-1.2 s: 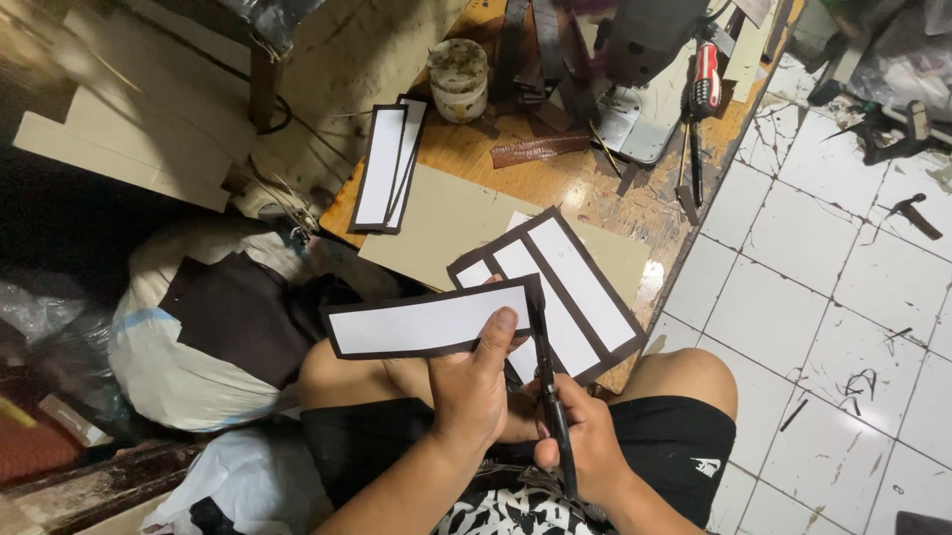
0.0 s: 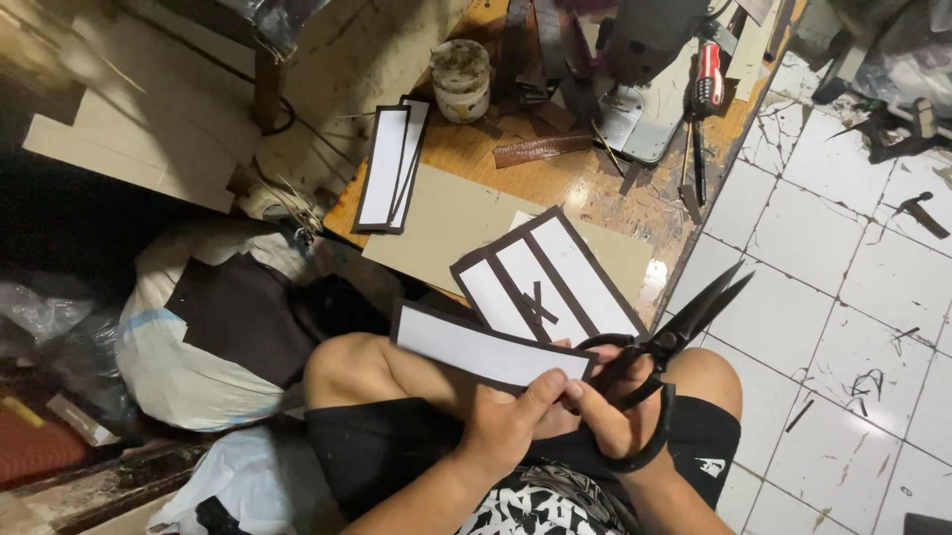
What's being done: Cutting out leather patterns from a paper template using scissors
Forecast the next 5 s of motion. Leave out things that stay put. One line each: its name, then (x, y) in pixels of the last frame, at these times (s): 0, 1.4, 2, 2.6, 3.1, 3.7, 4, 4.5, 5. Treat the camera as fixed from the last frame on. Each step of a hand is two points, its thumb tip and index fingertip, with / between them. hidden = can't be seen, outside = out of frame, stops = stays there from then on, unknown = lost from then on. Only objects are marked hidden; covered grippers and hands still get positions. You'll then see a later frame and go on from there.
black scissors: (659, 351) (540, 413) (543, 402) (543, 398) (545, 399) (545, 393) (549, 394) (550, 401) (554, 402)
leather strip with white paper template: (491, 352) (442, 260) (438, 262) (436, 259) (453, 274) (459, 276) (462, 276) (468, 306) (482, 324)
left hand: (555, 370)/(560, 341) (483, 334)/(454, 275) (483, 332)/(451, 275) (481, 332)/(453, 277) (496, 347)/(463, 291) (502, 352)/(469, 294) (501, 351)/(476, 297) (487, 354)/(472, 297) (500, 367)/(487, 309)
right hand: (572, 385)/(594, 358) (543, 476)/(514, 395) (545, 473)/(526, 408) (550, 470)/(531, 412) (550, 469)/(528, 402) (555, 466)/(531, 408) (556, 462)/(542, 416) (552, 467)/(530, 408) (555, 469)/(537, 413)

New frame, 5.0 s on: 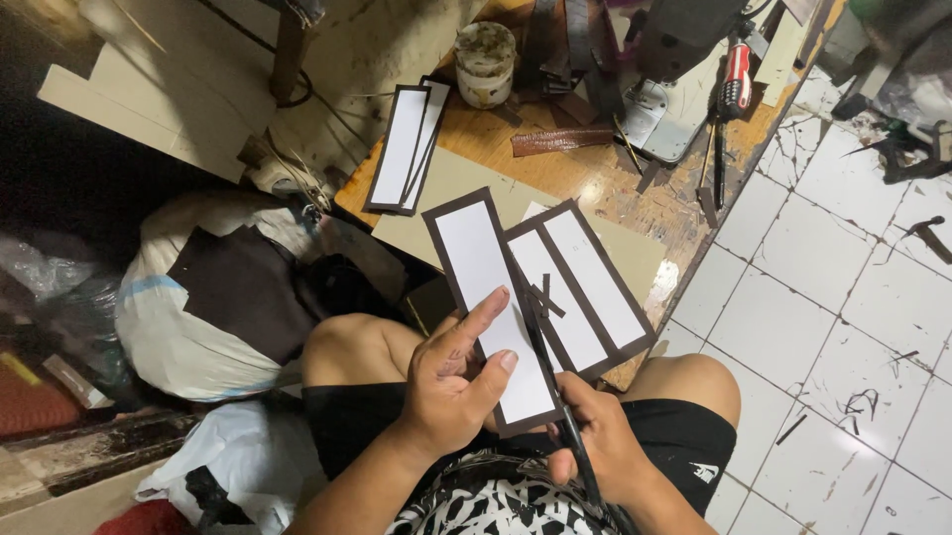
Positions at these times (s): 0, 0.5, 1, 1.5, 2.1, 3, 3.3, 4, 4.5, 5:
leather strip with white paper template: (492, 311) (493, 310) (495, 310) (494, 328) (510, 346) (520, 369) (521, 372) (530, 391) (541, 403) (539, 398)
left hand: (508, 355)/(499, 296) (509, 355)/(499, 295) (510, 353)/(500, 294) (502, 346)/(495, 291) (516, 363)/(509, 305) (524, 366)/(515, 309) (526, 370)/(515, 314) (527, 367)/(519, 313) (541, 379)/(531, 323) (540, 378)/(533, 321)
right hand: (556, 461)/(539, 406) (559, 460)/(532, 397) (557, 458)/(551, 418) (537, 431)/(536, 411) (548, 411)/(544, 415) (545, 409)/(542, 411) (545, 409)/(551, 418) (547, 412)/(552, 418) (551, 400)/(544, 399) (550, 395)/(566, 418)

